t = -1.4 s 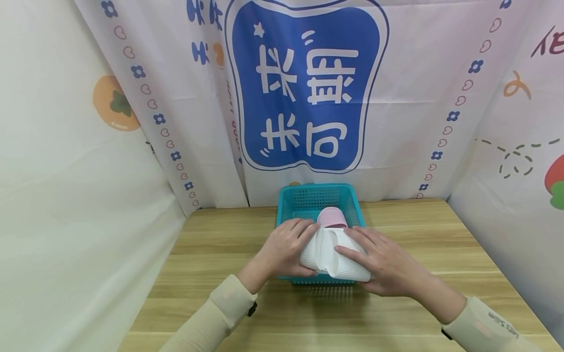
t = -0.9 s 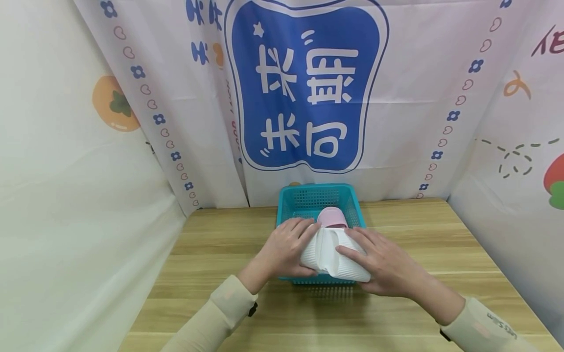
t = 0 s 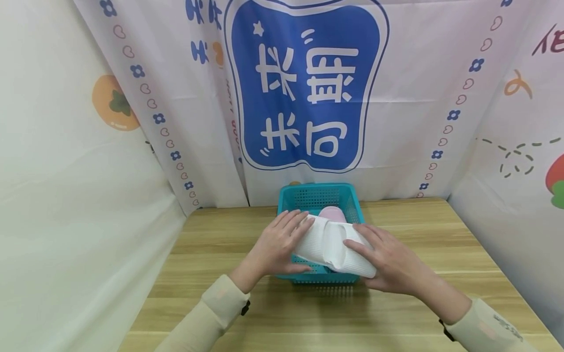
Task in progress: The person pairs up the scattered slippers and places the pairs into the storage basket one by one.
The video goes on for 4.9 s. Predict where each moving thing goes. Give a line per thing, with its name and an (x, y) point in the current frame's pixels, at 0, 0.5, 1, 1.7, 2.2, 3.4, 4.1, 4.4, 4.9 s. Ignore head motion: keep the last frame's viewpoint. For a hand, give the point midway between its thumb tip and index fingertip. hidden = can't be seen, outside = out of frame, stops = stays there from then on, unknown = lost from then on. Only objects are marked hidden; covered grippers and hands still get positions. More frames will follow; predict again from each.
pair of white slippers: (333, 244) (336, 239) (337, 236) (336, 231) (334, 228) (326, 224) (318, 222) stops
left hand: (305, 244) (289, 241) (279, 246) (275, 252) stops
right hand: (344, 259) (351, 254) (353, 251) (349, 247) (346, 244) (328, 236) (316, 230) (315, 227) (308, 225)

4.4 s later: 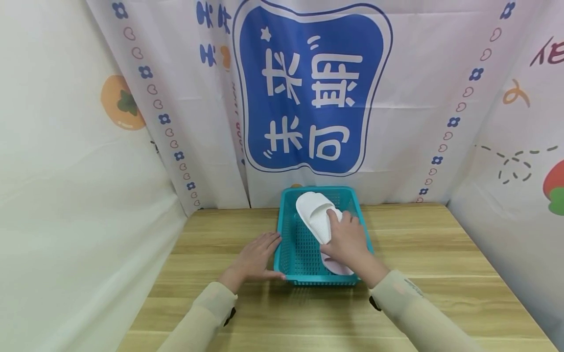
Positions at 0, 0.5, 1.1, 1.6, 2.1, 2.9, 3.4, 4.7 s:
pair of white slippers: (321, 222) (318, 222) (313, 226) (310, 230) (309, 233) (306, 237) stops
right hand: (317, 228) (310, 226) (301, 226) (296, 226) (295, 226) (291, 229) stops

